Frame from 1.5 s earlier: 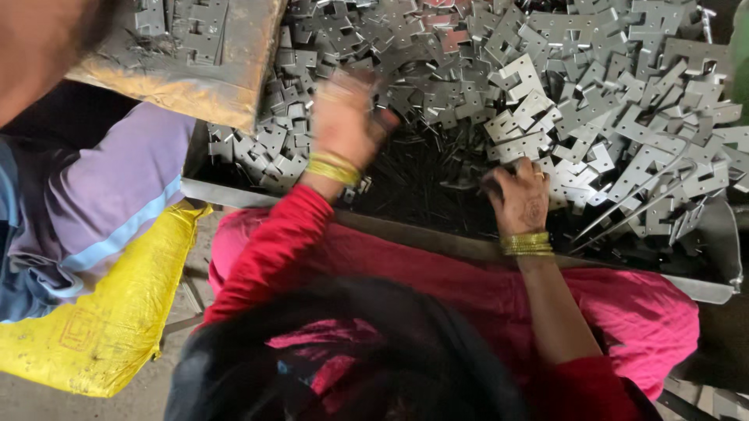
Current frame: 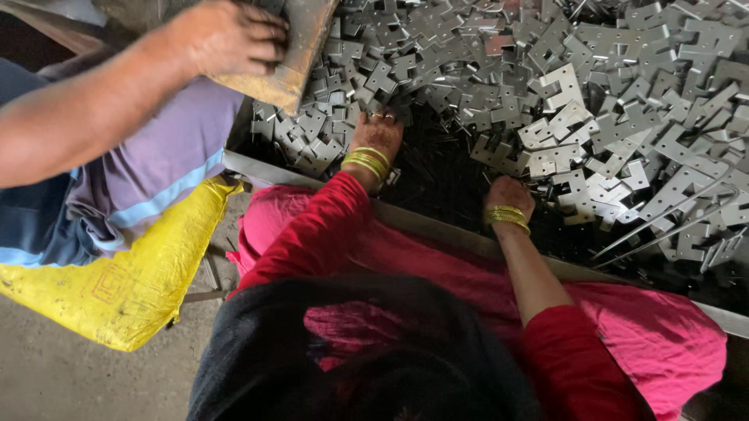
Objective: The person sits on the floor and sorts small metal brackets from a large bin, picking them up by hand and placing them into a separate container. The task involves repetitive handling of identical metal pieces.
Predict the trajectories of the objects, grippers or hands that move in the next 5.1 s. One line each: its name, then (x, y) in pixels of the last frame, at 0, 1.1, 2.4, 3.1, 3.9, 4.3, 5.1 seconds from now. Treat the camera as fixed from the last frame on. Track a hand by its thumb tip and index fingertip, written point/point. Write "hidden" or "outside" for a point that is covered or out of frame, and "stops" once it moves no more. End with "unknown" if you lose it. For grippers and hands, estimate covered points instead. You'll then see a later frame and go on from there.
steel hinge bracket: (496, 182) (486, 166) (262, 22) (262, 22) (262, 22) hidden hidden
steel hinge bracket: hidden hidden (542, 167) (497, 162) (504, 183) (494, 195) (461, 181)
left hand: (391, 130)/(396, 117) (461, 163)/(449, 151) (346, 67)/(325, 50) (377, 148)/(381, 133) (353, 152)/(353, 145) (425, 140)/(431, 121) (458, 192)/(454, 171)
right hand: (496, 191)/(499, 193) (497, 167)/(486, 174) (558, 166)/(554, 157) (489, 183)/(504, 184) (512, 171)/(504, 169) (491, 176)/(488, 173) (536, 166)/(535, 157)

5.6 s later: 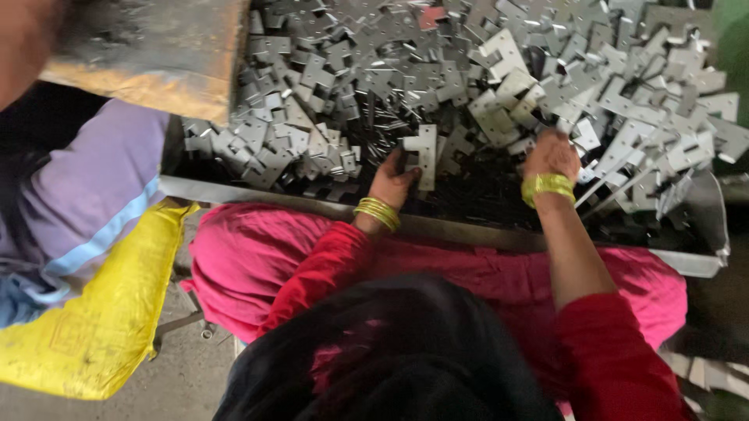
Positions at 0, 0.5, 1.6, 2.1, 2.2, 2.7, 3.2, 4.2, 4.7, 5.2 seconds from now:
steel hinge bracket: (421, 156) (185, 5) hidden hidden hidden hidden hidden hidden hidden hidden
steel hinge bracket: hidden (552, 152) (525, 180) (475, 169) (466, 171) (427, 155) (166, 11) (182, 22) stops
steel hinge bracket: hidden hidden hidden hidden hidden hidden (503, 125) (464, 134) (431, 153) (473, 184)
left hand: (422, 170)/(417, 144) (198, 26)/(175, 12) (482, 151)/(486, 144) (463, 158)/(452, 146) (453, 173)/(443, 158) (415, 161)/(410, 154) (176, 16)/(153, 10) (394, 169)/(387, 152) (394, 165)/(399, 159) (336, 173)/(360, 133)
right hand: (538, 144)/(549, 138) (541, 177)/(563, 161) (530, 164)/(527, 159) (490, 158)/(472, 167) (474, 157)/(465, 159) (509, 118)/(519, 115) (500, 132)/(511, 120) (472, 131)/(467, 120) (439, 153)/(435, 147) (500, 155)/(491, 151)

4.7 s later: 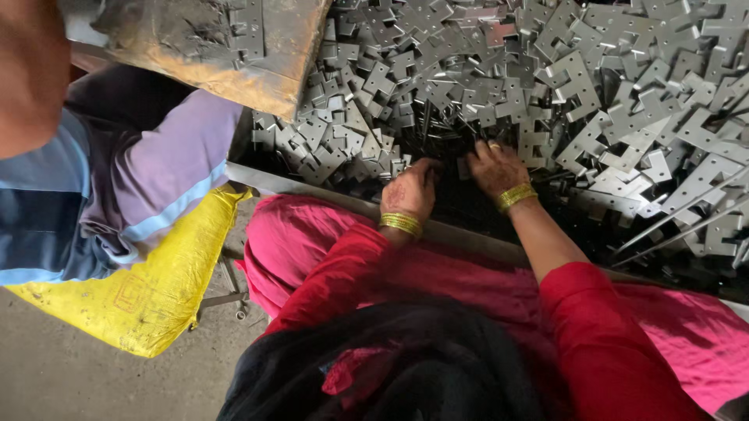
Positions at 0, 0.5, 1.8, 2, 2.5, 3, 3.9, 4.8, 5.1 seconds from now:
steel hinge bracket: (468, 164) (509, 198) (503, 183) (495, 179) (453, 170) (438, 145) (259, 20) (249, 17) hidden
steel hinge bracket: hidden hidden hidden hidden hidden hidden (575, 165) (560, 143) (510, 196)
left hand: (430, 173)/(435, 167) (373, 178)/(398, 141) (490, 156)/(493, 146) (494, 178)/(494, 156) (454, 177)/(453, 168) (439, 153)/(428, 139) (291, 37)/(236, 19) (428, 163)/(430, 152) (438, 174)/(437, 161)
right hand: (476, 164)/(472, 158) (540, 169)/(531, 165) (526, 161)/(498, 170) (515, 162)/(491, 167) (497, 149)/(498, 148) (560, 168)/(557, 157) (620, 149)/(602, 138) (559, 149)/(564, 147) (521, 171)/(519, 169)

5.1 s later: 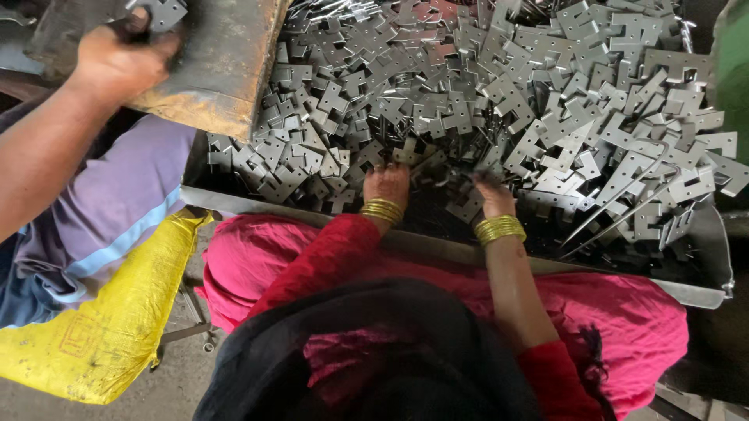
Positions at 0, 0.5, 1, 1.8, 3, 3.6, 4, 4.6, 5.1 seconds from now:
steel hinge bracket: (468, 199) (446, 165) (414, 160) (235, 52) (235, 52) (235, 52) hidden hidden hidden
steel hinge bracket: hidden hidden hidden (540, 166) (507, 135) (466, 169) (416, 169) (205, 43) (210, 44)
steel hinge bracket: hidden hidden hidden hidden hidden hidden hidden (585, 179) (551, 176)
left hand: (400, 182)/(398, 170) (435, 184)/(403, 159) (419, 172)/(405, 158) (383, 139)/(377, 127) (383, 151)/(384, 145) (443, 178)/(431, 157) (404, 172)/(399, 168) (229, 55)/(178, 48) (515, 170)/(516, 166)
right hand: (477, 175)/(475, 173) (446, 166)/(443, 168) (509, 154)/(516, 145) (569, 143)/(566, 143) (537, 126)/(523, 119) (488, 152)/(467, 156) (509, 166)/(546, 159) (570, 180)/(582, 174) (564, 189)/(570, 181)

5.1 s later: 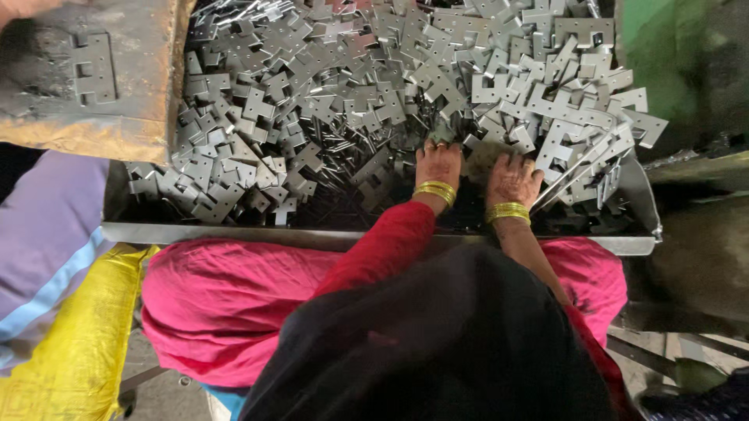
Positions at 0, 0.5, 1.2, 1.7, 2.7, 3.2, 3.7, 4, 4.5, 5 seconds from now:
steel hinge bracket: (489, 158) (483, 166) (472, 170) (445, 175) (353, 166) (116, 42) (81, 69) stops
steel hinge bracket: hidden hidden hidden hidden hidden (471, 139) (393, 190) (449, 158) (435, 146) (445, 162)
left hand: (458, 154)/(458, 150) (424, 162)/(422, 153) (348, 162)/(348, 155) (358, 175)/(350, 160) (346, 166)/(339, 154) (119, 54)/(87, 52) (369, 191)/(373, 189) (374, 170)/(364, 162) (357, 165)/(361, 156) (351, 178)/(347, 175)
right hand: (505, 168)/(511, 158) (488, 175)/(494, 172) (474, 182)/(478, 178) (455, 157)/(451, 158) (409, 149)/(414, 131) (472, 159)/(460, 143) (406, 174)/(409, 152) (479, 127)/(466, 124) (446, 172)/(443, 161) (453, 144)/(452, 158)

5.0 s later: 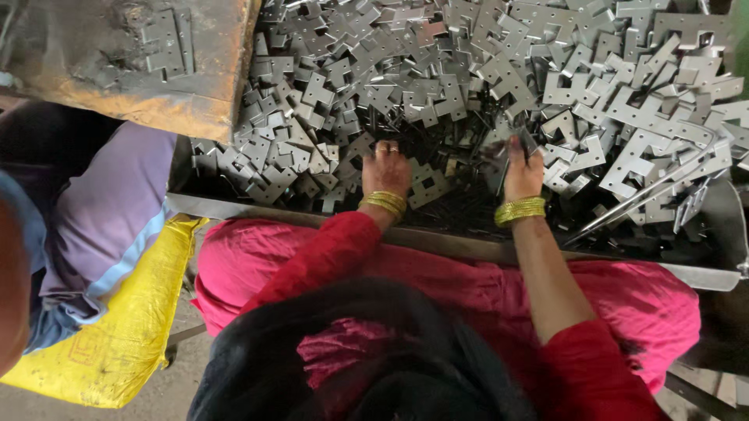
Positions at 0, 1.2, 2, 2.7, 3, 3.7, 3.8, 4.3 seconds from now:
steel hinge bracket: (501, 158) (460, 180) (156, 13) (146, 42) (146, 42) hidden hidden hidden
steel hinge bracket: hidden hidden (592, 170) (575, 151) (570, 132) (502, 166) (499, 170) (486, 159)
left hand: (397, 166)/(393, 162) (442, 175)/(441, 165) (171, 37)/(153, 47) (396, 198)/(395, 189) (401, 194)/(396, 188) (426, 161)/(419, 151) (431, 154)/(423, 142) (470, 184)/(474, 169)
right hand: (510, 138)/(507, 154) (496, 142)/(507, 144) (611, 160)/(611, 154) (461, 122)/(477, 128) (543, 145)/(556, 148) (508, 164)/(512, 161) (510, 159)/(509, 155) (508, 148)/(503, 149)

